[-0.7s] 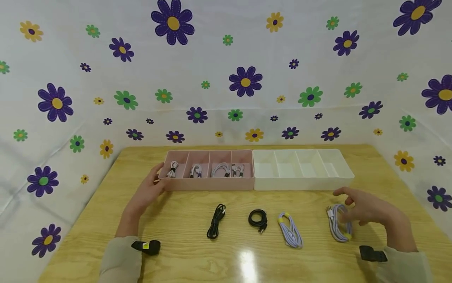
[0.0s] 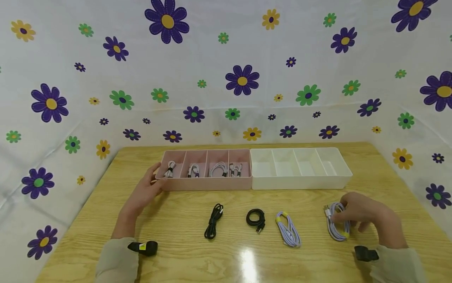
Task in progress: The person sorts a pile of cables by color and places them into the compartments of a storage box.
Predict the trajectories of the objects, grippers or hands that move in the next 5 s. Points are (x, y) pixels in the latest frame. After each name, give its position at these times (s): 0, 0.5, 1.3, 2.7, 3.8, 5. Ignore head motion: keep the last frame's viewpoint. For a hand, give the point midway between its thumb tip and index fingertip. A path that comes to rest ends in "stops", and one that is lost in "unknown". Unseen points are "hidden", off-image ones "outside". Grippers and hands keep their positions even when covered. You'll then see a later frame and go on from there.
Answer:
coiled lavender cable with yellow tie: (337, 221) (333, 216) (324, 208) (312, 187) (283, 166) (261, 164)
right hand: (321, 211) (313, 203) (306, 191) (301, 174) (277, 156) (254, 154)

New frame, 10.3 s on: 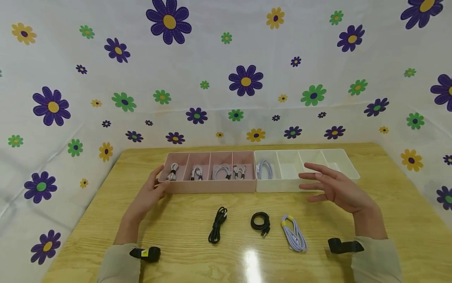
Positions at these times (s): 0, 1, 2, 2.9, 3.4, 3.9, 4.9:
right hand: (297, 169) (298, 172) (295, 179) (294, 196) (294, 198) (294, 199) (298, 198)

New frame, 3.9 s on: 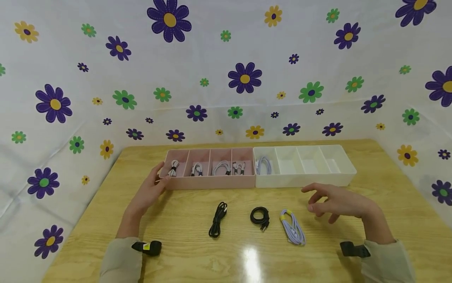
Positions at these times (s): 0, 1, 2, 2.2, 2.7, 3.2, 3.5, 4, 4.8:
right hand: (292, 194) (296, 193) (296, 194) (296, 195) (288, 203) (278, 210) (274, 213) (274, 215) (277, 218)

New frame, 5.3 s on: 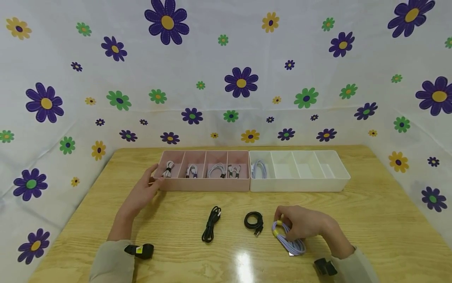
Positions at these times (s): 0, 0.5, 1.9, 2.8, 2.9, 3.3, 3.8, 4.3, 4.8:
coiled lavender cable with yellow tie: (288, 237) (287, 234) (294, 194) (285, 166) (285, 165) (283, 166) (279, 167) (279, 169) (279, 172)
right hand: (270, 225) (268, 220) (280, 181) (278, 156) (278, 155) (275, 157) (271, 160) (268, 154) (270, 151)

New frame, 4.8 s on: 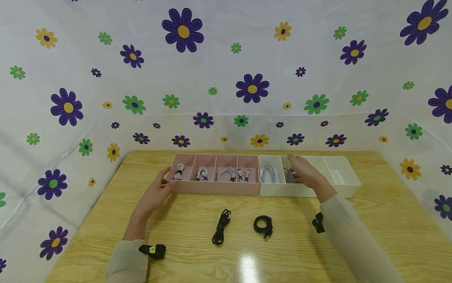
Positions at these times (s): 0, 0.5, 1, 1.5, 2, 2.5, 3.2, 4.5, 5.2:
right hand: (279, 155) (280, 152) (291, 151) (299, 161) (292, 170) (289, 176) (273, 185) (257, 206) (252, 212)

